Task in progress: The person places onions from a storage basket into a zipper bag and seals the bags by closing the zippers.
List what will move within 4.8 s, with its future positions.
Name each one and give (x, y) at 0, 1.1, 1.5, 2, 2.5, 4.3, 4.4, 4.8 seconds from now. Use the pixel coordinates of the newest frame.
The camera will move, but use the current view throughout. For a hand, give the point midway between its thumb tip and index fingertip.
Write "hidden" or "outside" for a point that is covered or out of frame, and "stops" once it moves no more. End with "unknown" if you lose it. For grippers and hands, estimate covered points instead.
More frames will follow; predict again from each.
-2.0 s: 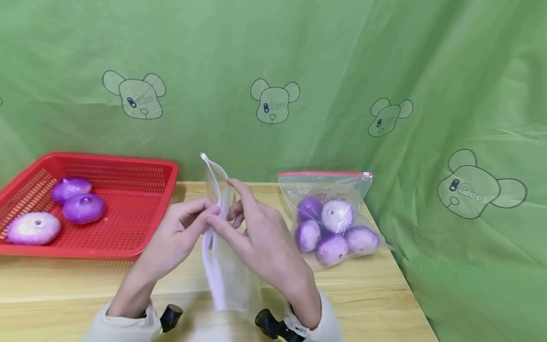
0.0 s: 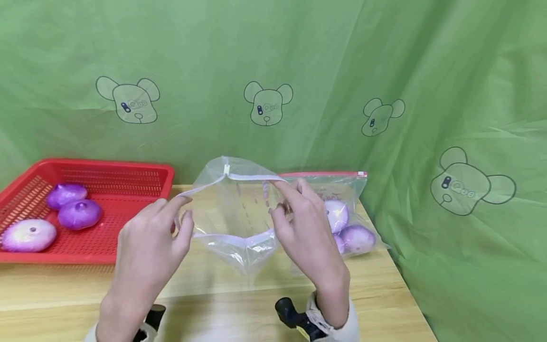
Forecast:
clear zipper bag with lavender zip: (238, 219) (238, 236) (236, 236) (237, 238) (234, 239) (237, 241) (237, 241) hidden
pale purple-white onion: (29, 236) (29, 236) (29, 236) (29, 236) (29, 236) hidden hidden (50, 227)
left hand: (203, 207) (205, 228) (205, 231) (212, 233) (183, 209) unknown
right hand: (289, 194) (258, 216) (254, 216) stops

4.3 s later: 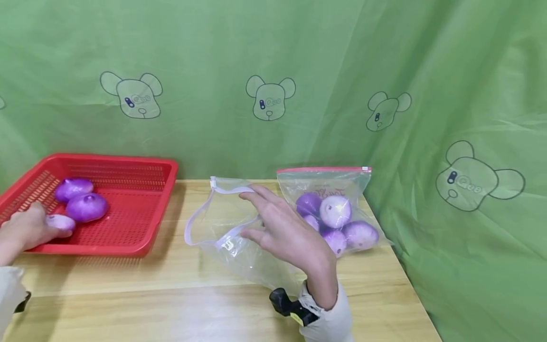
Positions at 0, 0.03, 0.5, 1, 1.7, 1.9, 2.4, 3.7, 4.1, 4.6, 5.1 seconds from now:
pale purple-white onion: hidden hidden (57, 220) (79, 209) (131, 196) (147, 194) (177, 203) (231, 237) (265, 252) (267, 255) (268, 257)

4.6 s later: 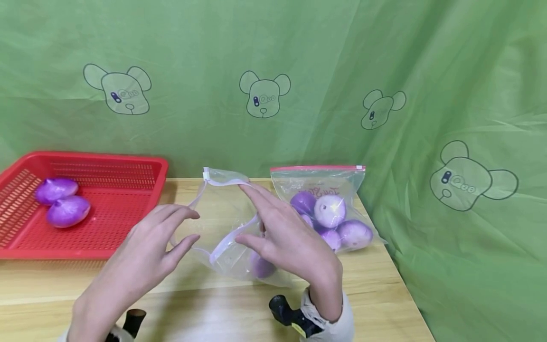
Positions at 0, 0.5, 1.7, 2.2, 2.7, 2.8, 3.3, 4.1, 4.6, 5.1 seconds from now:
clear zipper bag with lavender zip: (237, 232) (236, 232) (225, 242) (226, 241) (227, 240) (226, 240) (224, 241) (224, 235) stops
pale purple-white onion: (263, 262) (264, 263) (265, 274) (266, 274) (267, 275) (266, 274) (265, 275) (261, 270) stops
purple onion: (68, 212) (68, 212) (68, 212) (70, 217) (69, 213) (69, 212) (99, 215) (96, 201) (100, 196) (99, 187)
left hand: (213, 226) (203, 218) (124, 216) (108, 211) unknown
right hand: (252, 207) (252, 208) (242, 217) unknown

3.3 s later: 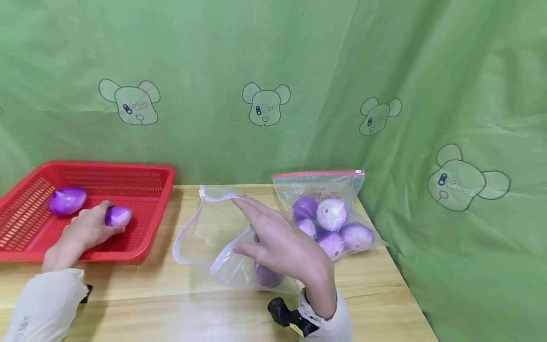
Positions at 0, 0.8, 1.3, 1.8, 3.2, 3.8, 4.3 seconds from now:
purple onion: (114, 217) (113, 204) (118, 200) (119, 190) (184, 212) (197, 222) (234, 245)
left hand: (134, 215) (129, 205) (138, 195) (141, 189) (205, 218) (216, 227) (212, 231)

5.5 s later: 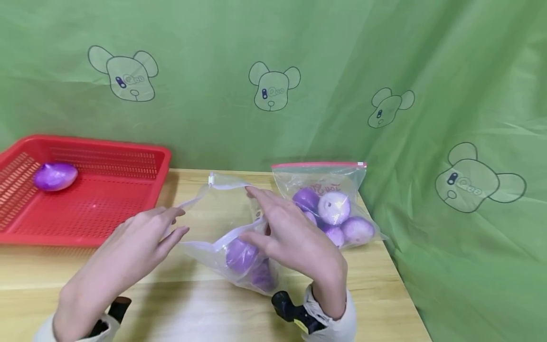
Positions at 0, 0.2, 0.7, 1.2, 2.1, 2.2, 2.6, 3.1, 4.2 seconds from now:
pale purple-white onion: (262, 276) (263, 276) (263, 277) (263, 278) (265, 276) (265, 276) (267, 276) hidden (273, 277)
purple onion: (56, 177) (56, 177) (56, 177) (56, 177) (56, 177) (56, 177) (60, 178) (69, 185) (96, 191)
left hand: (201, 220) (202, 218) (192, 207) (177, 194) (107, 179) (99, 178) (77, 181) (86, 183) (112, 186)

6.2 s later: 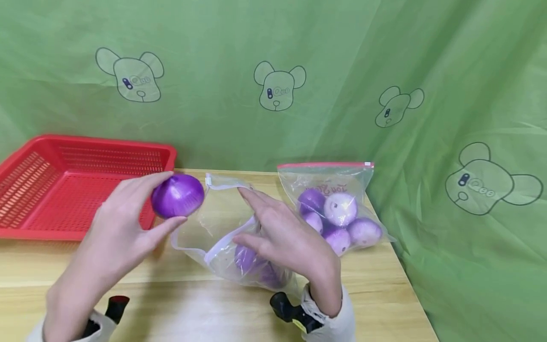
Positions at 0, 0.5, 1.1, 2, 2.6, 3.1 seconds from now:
clear zipper bag with lavender zip: hidden (236, 234) (237, 236) (215, 191) (220, 216) (211, 217)
pale purple-white onion: hidden (266, 273) (265, 273) (231, 247) (191, 261) (175, 246)
purple onion: hidden (243, 255) (244, 257) (227, 226) (224, 243) (209, 244)
purple onion: (178, 197) (205, 217) (217, 244) (210, 201) (252, 225) (240, 240)
left hand: (194, 197) (223, 218) (221, 220) (227, 222) (197, 222) (162, 206)

